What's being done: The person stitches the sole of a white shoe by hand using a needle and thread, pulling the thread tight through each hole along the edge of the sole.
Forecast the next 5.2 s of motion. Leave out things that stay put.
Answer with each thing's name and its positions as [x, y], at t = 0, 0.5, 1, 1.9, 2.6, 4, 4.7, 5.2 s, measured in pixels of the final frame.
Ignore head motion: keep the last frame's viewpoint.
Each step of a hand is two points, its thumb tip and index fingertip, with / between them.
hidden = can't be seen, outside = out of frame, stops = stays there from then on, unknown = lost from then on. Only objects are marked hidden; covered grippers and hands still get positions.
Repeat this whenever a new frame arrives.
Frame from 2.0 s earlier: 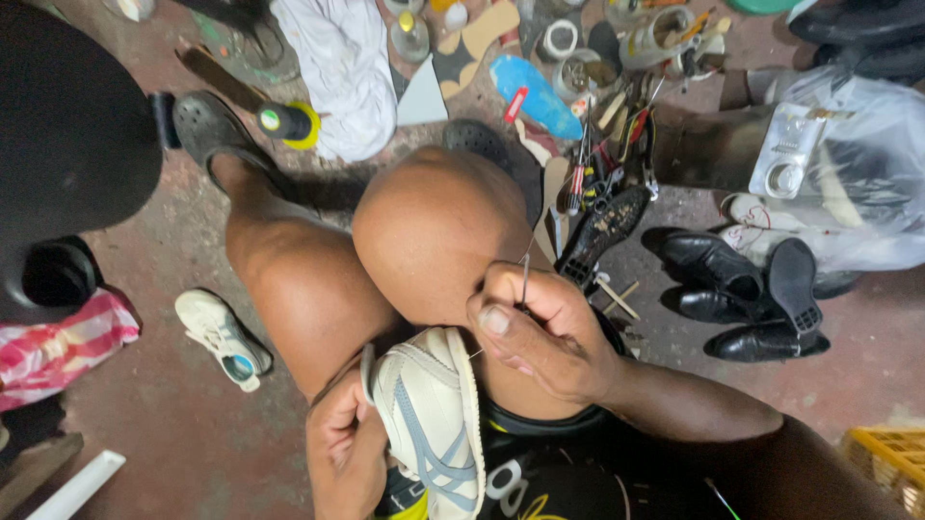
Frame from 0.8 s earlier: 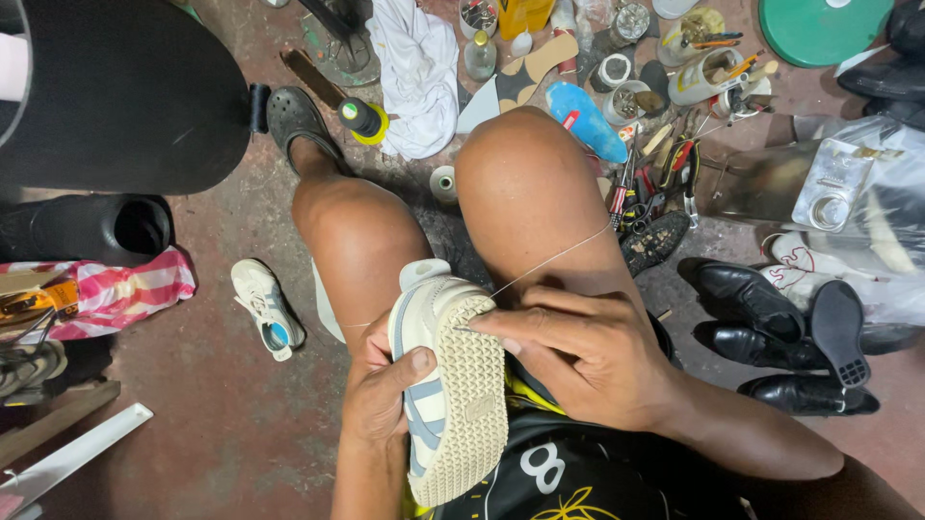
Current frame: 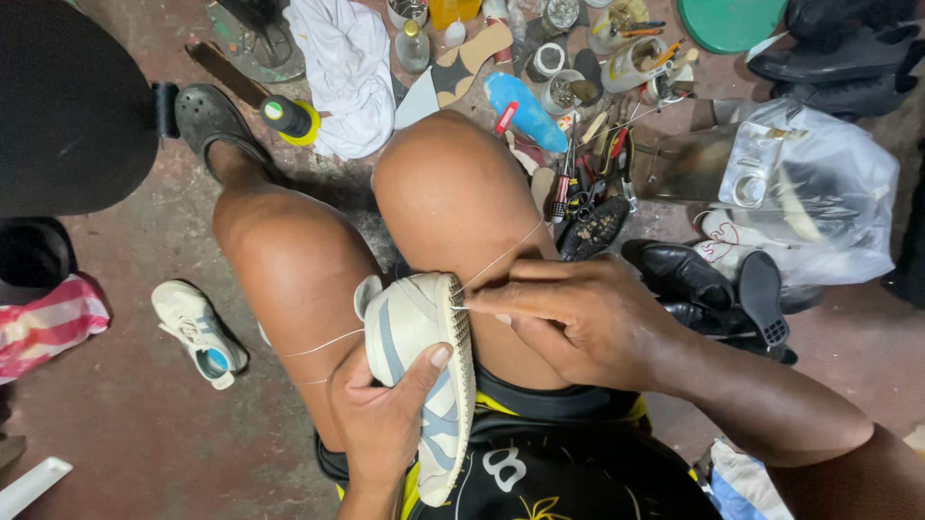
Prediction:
white sneaker with blue-grey stripes: [426, 378] [424, 380] [417, 381] [431, 388] [448, 385] [427, 382] stops
stitching awl with hooked needle: [494, 311] [505, 298] [472, 302] [517, 308] [541, 302] [502, 306] [508, 301] [513, 298]
white sewing thread: [502, 259] [502, 259] [502, 259] [291, 363] [392, 350] [501, 254] [497, 258] [484, 300]
left hand: [441, 352]/[431, 329] [443, 352]/[427, 327] [435, 348]/[416, 323] [214, 394]/[201, 400] [367, 347]/[402, 351] [405, 333]/[418, 335] [408, 345]/[425, 333] [404, 346]/[410, 347]
right hand: [513, 318]/[473, 299] [492, 308]/[467, 301] [501, 333]/[453, 306] [488, 320]/[484, 310] [510, 309]/[502, 307] [510, 318]/[472, 298] [479, 331]/[477, 303] [508, 309]/[550, 287]

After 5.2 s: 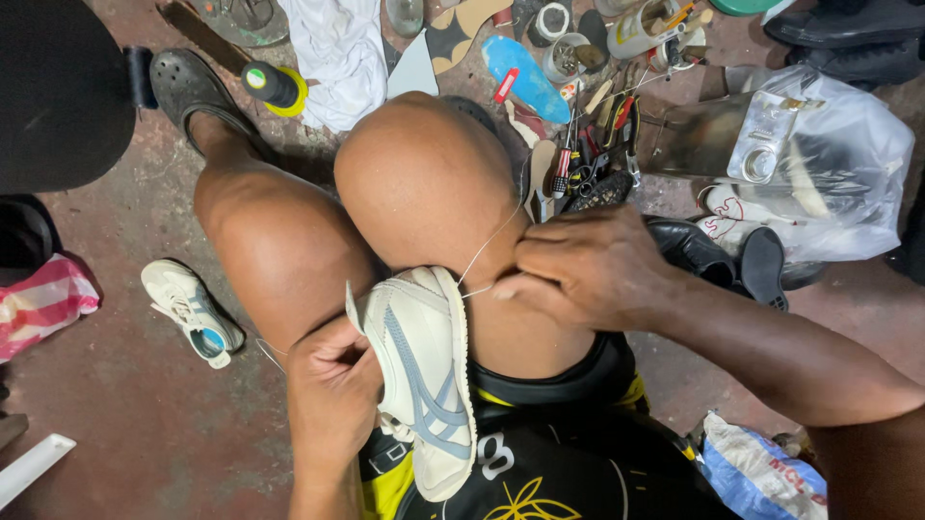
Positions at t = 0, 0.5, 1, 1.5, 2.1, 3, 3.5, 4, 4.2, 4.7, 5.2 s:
white sneaker with blue-grey stripes: [421, 376] [417, 364] [417, 364] [418, 374] [412, 376] [409, 387] [422, 389] [445, 388] [439, 390] [432, 383] [430, 387]
stitching awl with hooked needle: [506, 286] [560, 292] [526, 288] [520, 306] [516, 306] [509, 307] [494, 298] [530, 299] [518, 301] [513, 291] [516, 308]
white sewing thread: [477, 289] [482, 296] [490, 271] [499, 320] [529, 258] [466, 311] [339, 352] [294, 362] [328, 369] [320, 353] [471, 306]
left hand: [393, 336]/[399, 337] [441, 370]/[427, 346] [424, 334]/[420, 312] [493, 339]/[457, 240] [502, 342]/[413, 235] [350, 346]/[344, 317] [319, 341]/[322, 376] [385, 351]/[341, 403] [277, 387]/[269, 442] [280, 365]/[284, 352] [409, 337]/[424, 326]
right hand: [502, 297]/[544, 274] [525, 306]/[560, 287] [490, 311]/[487, 249] [484, 340]/[477, 306] [788, 95]/[782, 91] [473, 364]/[457, 265] [447, 350]/[435, 278] [482, 344]/[471, 276] [461, 340]/[452, 276] [461, 339]/[449, 275] [486, 367]/[471, 244]

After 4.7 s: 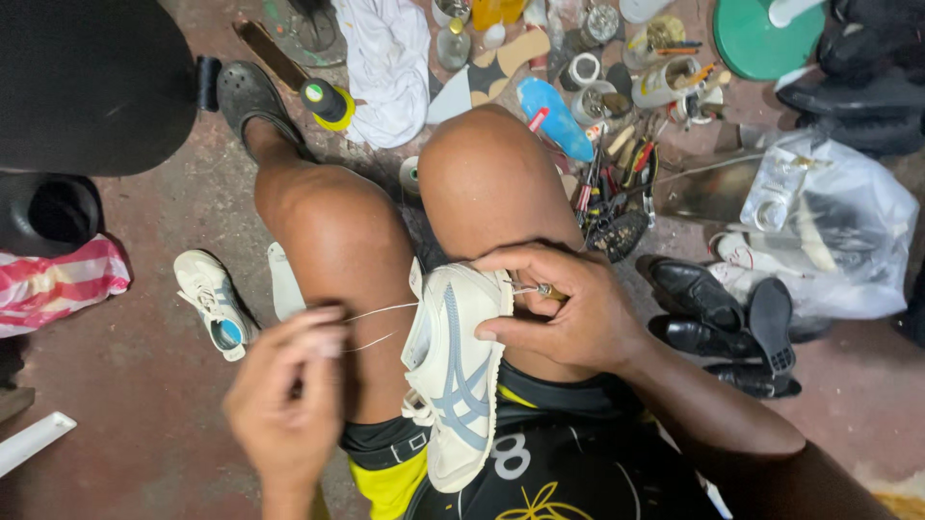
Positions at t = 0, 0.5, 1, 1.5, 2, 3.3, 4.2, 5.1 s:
white sneaker with blue-grey stripes: [458, 370] [457, 374] [434, 370] [437, 367] [446, 377] [447, 397] [444, 365] [444, 372]
stitching awl with hooked needle: [543, 290] [544, 308] [535, 305] [606, 261] [583, 257] [591, 327] [523, 314] [519, 308]
white sewing thread: [376, 313] [478, 305] [480, 313] [506, 300] [494, 330] [523, 255] stops
left hand: [324, 333]/[330, 321] [440, 326]/[454, 318] [406, 320]/[421, 315] [399, 328]/[427, 302] [423, 332]/[423, 347] [413, 349]/[434, 310] [451, 337]/[448, 311] [468, 337]/[452, 309]
right hand: [490, 331]/[485, 270] [511, 360]/[507, 245] [507, 333]/[513, 287] [586, 266]/[587, 287] [572, 270]/[574, 299] [569, 326]/[548, 301] [539, 329]/[499, 303] [548, 315]/[503, 295]

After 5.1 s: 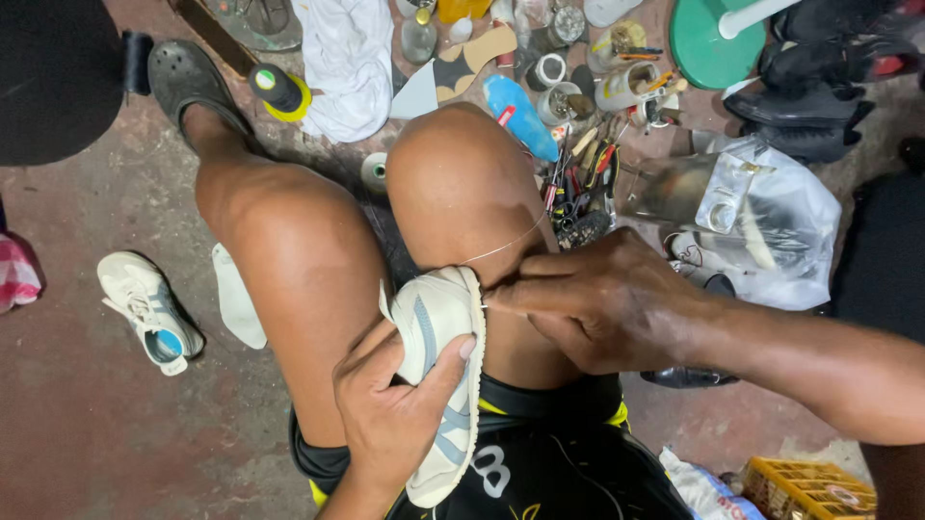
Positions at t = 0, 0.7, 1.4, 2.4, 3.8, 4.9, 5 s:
white sneaker with blue-grey stripes: [439, 378] [432, 370] [426, 379] [459, 373] [439, 367] [462, 372] [462, 371]
stitching awl with hooked needle: [513, 305] [496, 291] hidden [564, 289] [517, 299] [564, 291] [564, 288]
white sewing thread: [506, 244] [506, 244] [506, 244] [378, 349] [496, 232] [401, 335] [376, 371]
left hand: [462, 339]/[443, 311] [454, 326]/[434, 301] [403, 359]/[388, 344] [337, 380]/[351, 378] [418, 323]/[433, 331] [392, 354]/[373, 350] [361, 393]/[359, 382]
right hand: [542, 310]/[497, 292] [502, 299]/[482, 293] [484, 303]/[487, 296] [532, 299]/[520, 293] [528, 310]/[499, 290] [537, 301]/[525, 293] [535, 299]/[522, 290]

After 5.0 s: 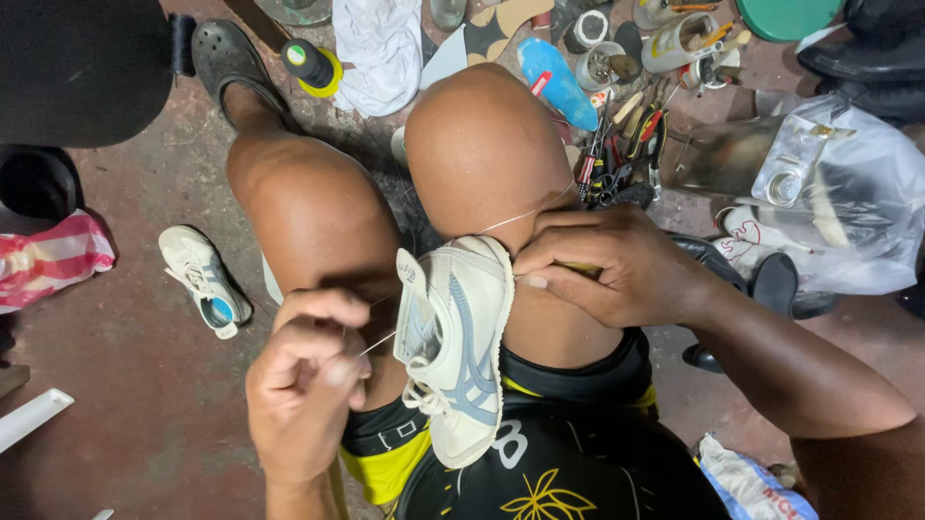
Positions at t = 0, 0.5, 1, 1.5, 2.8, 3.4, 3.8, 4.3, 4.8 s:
white sneaker with blue-grey stripes: [460, 347] [454, 343] [441, 348] [439, 339] [428, 352] [430, 339] stops
stitching awl with hooked needle: [567, 269] [532, 277] [518, 282] [509, 275] [619, 259] [575, 269] [542, 278] [496, 289] [535, 268]
white sewing thread: [379, 342] [527, 210] [514, 215] [514, 206] [530, 267] [510, 285] [503, 220] [450, 285] [440, 274]
left hand: [350, 358]/[351, 348] [415, 297]/[421, 304] [422, 305]/[439, 304] [430, 298]/[444, 285] [383, 317]/[391, 310] [489, 322]/[492, 310] [333, 330]/[317, 288] [359, 320]/[328, 274] [355, 320]/[327, 272]
right hand: [535, 278]/[522, 269] [534, 288]/[515, 272] [540, 293]/[499, 271] [534, 304]/[495, 261] [583, 261]/[626, 256] [544, 381]/[566, 329] [544, 225]/[549, 222] [480, 281]/[482, 262] [508, 268]/[502, 236]

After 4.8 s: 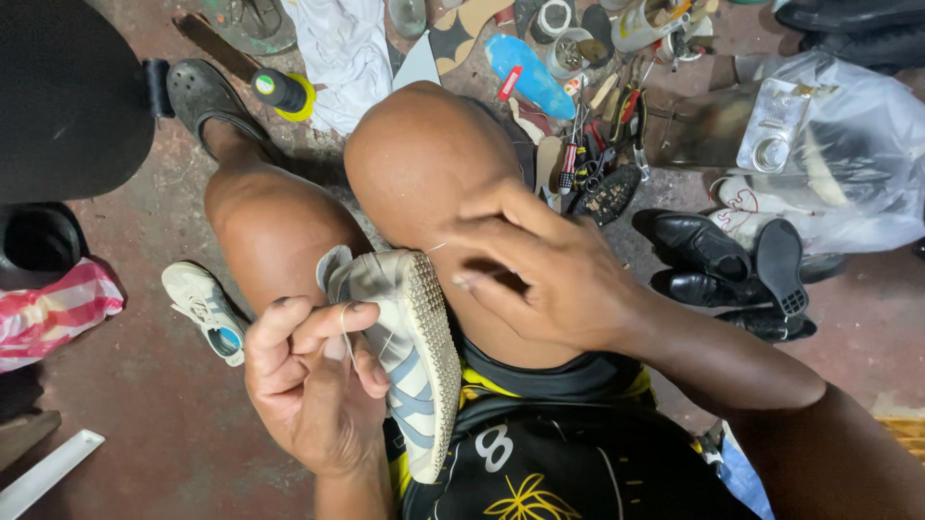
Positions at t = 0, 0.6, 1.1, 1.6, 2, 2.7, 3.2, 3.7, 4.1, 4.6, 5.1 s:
white sneaker with blue-grey stripes: [402, 358] [402, 358] [407, 360] [399, 366] [404, 359] [422, 372] [416, 372] [419, 378] [421, 374] [413, 366] [408, 369]
stitching awl with hooked needle: [499, 277] [544, 268] [470, 316] [510, 293] [531, 281] [482, 299] [481, 293] [478, 296] [475, 298] [487, 290] [543, 269]
white sewing thread: [397, 296] [453, 255] [437, 316] [494, 240] [460, 271] [472, 300] [334, 356] [328, 350] [434, 291] [456, 294] [474, 290]
left hand: [328, 346]/[295, 304] [337, 341]/[302, 305] [482, 334]/[406, 249] [485, 340]/[378, 255] [486, 336]/[365, 241] [377, 340]/[377, 306] [286, 380]/[275, 428] [254, 346]/[247, 361] [386, 352]/[383, 343] [380, 321]/[400, 323] [364, 344]/[377, 307]
right hand: [473, 281]/[462, 250] [497, 292]/[474, 224] [455, 325]/[444, 299] [774, 35]/[795, 32] [568, 281]/[529, 227] [437, 353]/[415, 261] [423, 350]/[404, 277] [429, 351]/[406, 278] [434, 354]/[413, 237] [463, 352]/[453, 245] [507, 286]/[520, 291]

